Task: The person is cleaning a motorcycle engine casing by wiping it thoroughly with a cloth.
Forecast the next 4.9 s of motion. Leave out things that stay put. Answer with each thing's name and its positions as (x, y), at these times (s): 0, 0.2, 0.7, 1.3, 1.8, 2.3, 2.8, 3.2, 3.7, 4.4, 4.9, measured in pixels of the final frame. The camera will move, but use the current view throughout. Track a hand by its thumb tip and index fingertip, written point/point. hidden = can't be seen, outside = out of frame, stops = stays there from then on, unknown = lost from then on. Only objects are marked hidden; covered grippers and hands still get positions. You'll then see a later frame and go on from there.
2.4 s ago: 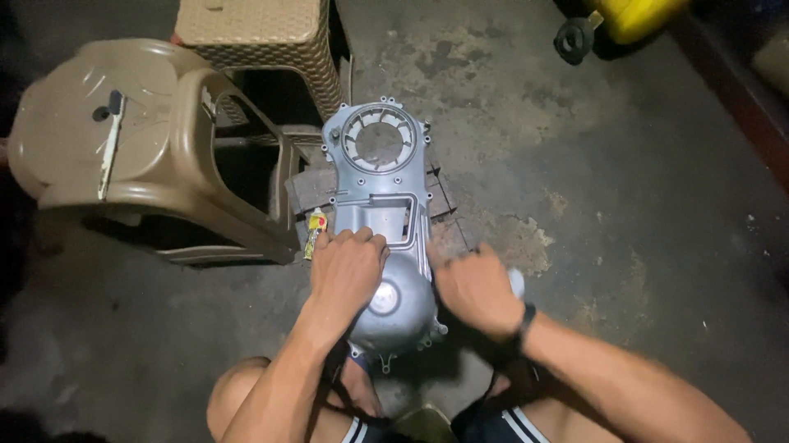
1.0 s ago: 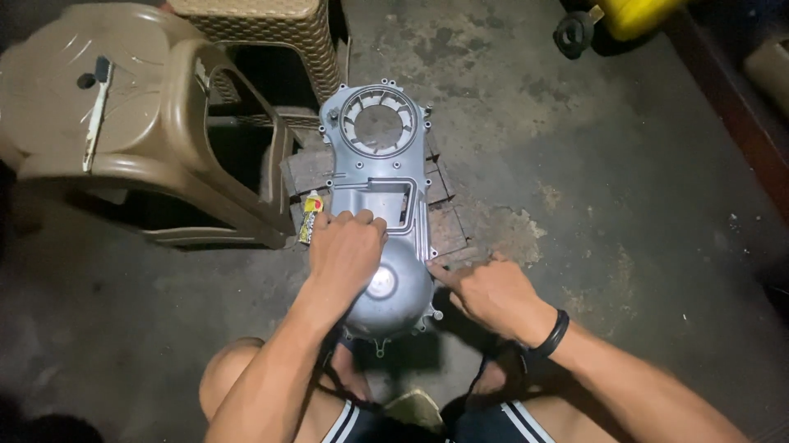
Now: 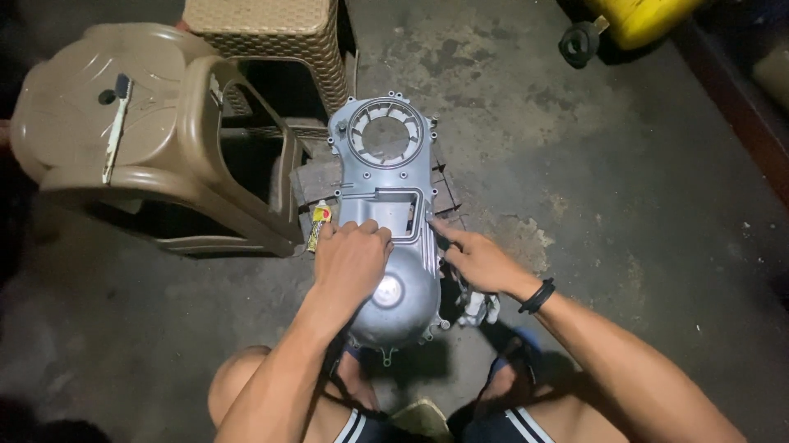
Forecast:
dirty white cloth rag: (477, 305) (488, 297) (513, 278) (519, 290) (525, 300) (521, 283) (512, 254) (519, 290) (512, 255) (513, 247) (476, 255)
left hand: (387, 240)/(383, 246) (387, 239)/(382, 247) (389, 239)/(383, 245) (387, 237)/(383, 243) (386, 239)/(384, 244) (382, 236)/(384, 239) (385, 236)/(382, 242) (384, 238)/(382, 245) (390, 239)/(381, 243) (385, 239)/(382, 242) (408, 241)/(399, 232)
right hand: (447, 255)/(433, 225) (448, 254)/(441, 235) (442, 270)/(434, 248) (451, 256)/(441, 240) (443, 281)/(451, 287) (456, 266)/(435, 246) (448, 233)/(435, 219) (451, 279)/(439, 265) (444, 233)/(432, 211) (449, 239)/(441, 235) (483, 243)/(475, 187)

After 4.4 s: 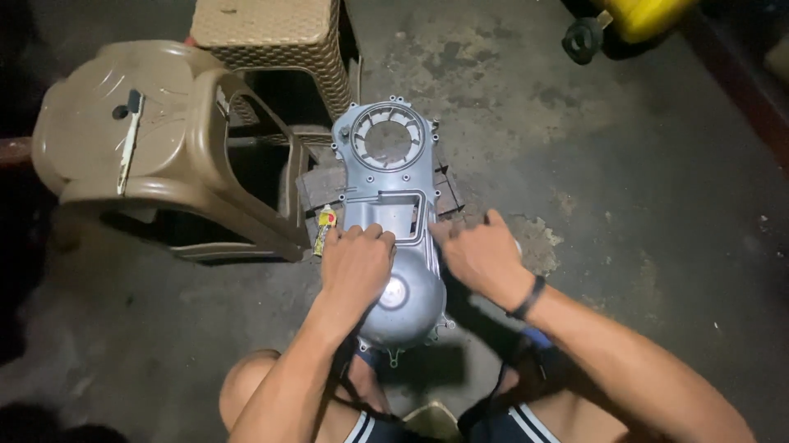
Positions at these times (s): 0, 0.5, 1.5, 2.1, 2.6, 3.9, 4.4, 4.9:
dirty white cloth rag: (517, 250) (480, 258) (469, 251) (471, 235) (482, 272) (453, 296) (455, 299) (460, 304)
left hand: (390, 242)/(387, 246) (413, 244)/(404, 235) (449, 231)/(449, 231) (447, 230)/(451, 217) (467, 241)/(471, 225) (394, 261)/(390, 249) stops
right hand: (453, 242)/(445, 238) (487, 246)/(478, 190) (488, 211)/(487, 210) (509, 216)/(515, 178) (481, 235)/(479, 226) (447, 280)/(447, 279) stops

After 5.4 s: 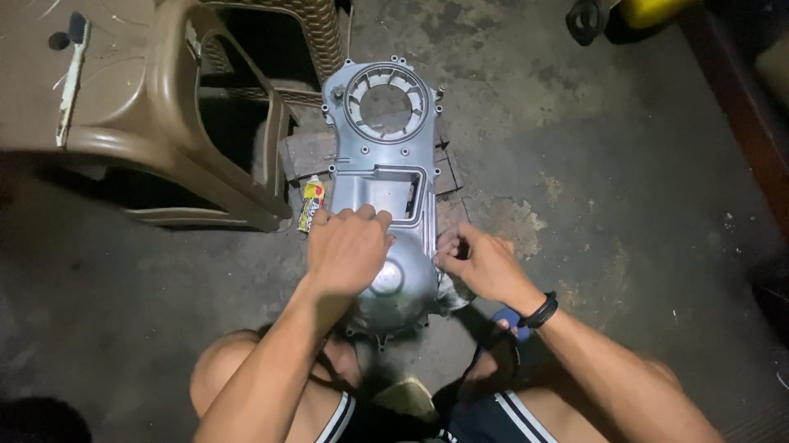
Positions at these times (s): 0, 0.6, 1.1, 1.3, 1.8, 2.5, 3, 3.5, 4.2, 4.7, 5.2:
dirty white cloth rag: (452, 288) (465, 282) (454, 286) (452, 287) (449, 274) (449, 279) (450, 284) (449, 281) (449, 273) (449, 278) (450, 262)
left hand: (387, 236)/(380, 228) (387, 234)/(380, 227) (387, 233)/(381, 228) (387, 234)/(382, 229) (387, 234)/(380, 228) (386, 233)/(379, 228) (384, 230)/(378, 230) (379, 226)/(377, 233) stops
right hand: (440, 260)/(446, 251) (462, 243)/(451, 245) (443, 258)/(449, 259) (444, 257)/(444, 254) (447, 269)/(442, 258) (441, 259)/(441, 247) (444, 252)/(441, 256) (441, 252)/(441, 254) (442, 231)/(439, 235) (440, 230)/(443, 234) (438, 203)/(445, 209)

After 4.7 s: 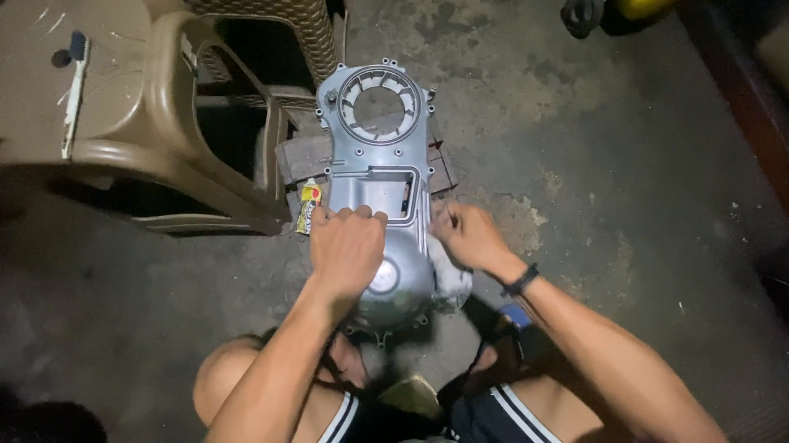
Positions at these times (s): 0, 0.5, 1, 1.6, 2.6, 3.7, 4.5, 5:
dirty white cloth rag: (449, 274) (450, 259) (446, 266) (448, 262) (448, 254) (444, 250) (444, 289) (446, 249)
right hand: (439, 228)/(442, 231) (436, 201)/(443, 206) (439, 221)/(440, 224) (436, 206)/(435, 209) (438, 195)/(440, 199) (429, 187)/(433, 188) (435, 257)/(438, 257) (431, 194)/(439, 196)

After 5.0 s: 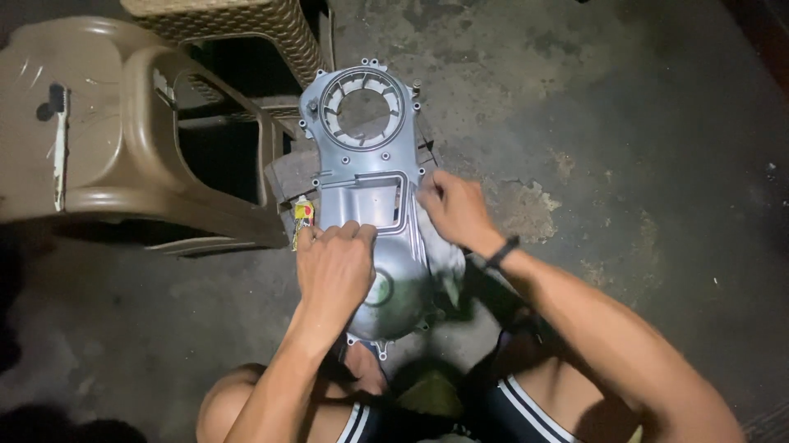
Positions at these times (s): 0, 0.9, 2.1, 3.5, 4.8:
dirty white cloth rag: (443, 251) (445, 294) (446, 251) (447, 284) (447, 280)
left hand: (359, 243)/(365, 243) (359, 242)/(368, 243) (360, 238)/(367, 242) (363, 233)/(371, 235) (373, 232)/(376, 234)
right hand: (421, 196)/(430, 197) (430, 260)/(436, 260) (430, 198)/(428, 197) (441, 252)/(442, 255) (439, 255)/(436, 247)

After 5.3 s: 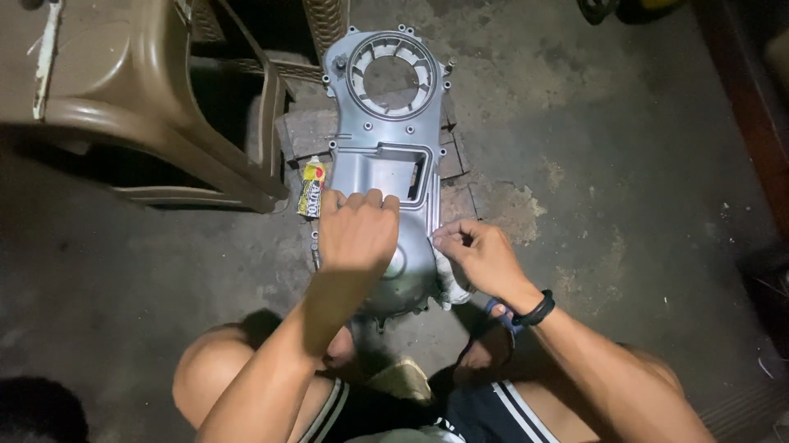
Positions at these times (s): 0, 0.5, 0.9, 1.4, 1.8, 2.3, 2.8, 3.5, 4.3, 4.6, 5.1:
dirty white cloth rag: (452, 276) (452, 273) (449, 271) (454, 271) (453, 275) (455, 274) (446, 267) (450, 269) (447, 259) stops
left hand: (382, 212)/(384, 215) (376, 186)/(383, 211) (380, 206)/(382, 215) (384, 212)/(386, 215) (383, 214)/(386, 217) (374, 187)/(384, 211) (376, 186)/(385, 211) (384, 188)/(383, 217) (381, 186)/(384, 209) (381, 214)/(382, 217) (380, 211)/(381, 214)
right hand: (440, 246)/(437, 239) (441, 241)/(436, 238) (440, 239)/(437, 230) (445, 242)/(444, 236) (443, 250)/(443, 247) (444, 239)/(444, 240) (435, 256)/(446, 254) (442, 230)/(447, 228) (439, 222)/(443, 222) (435, 214)/(444, 213) (434, 214)/(442, 215)

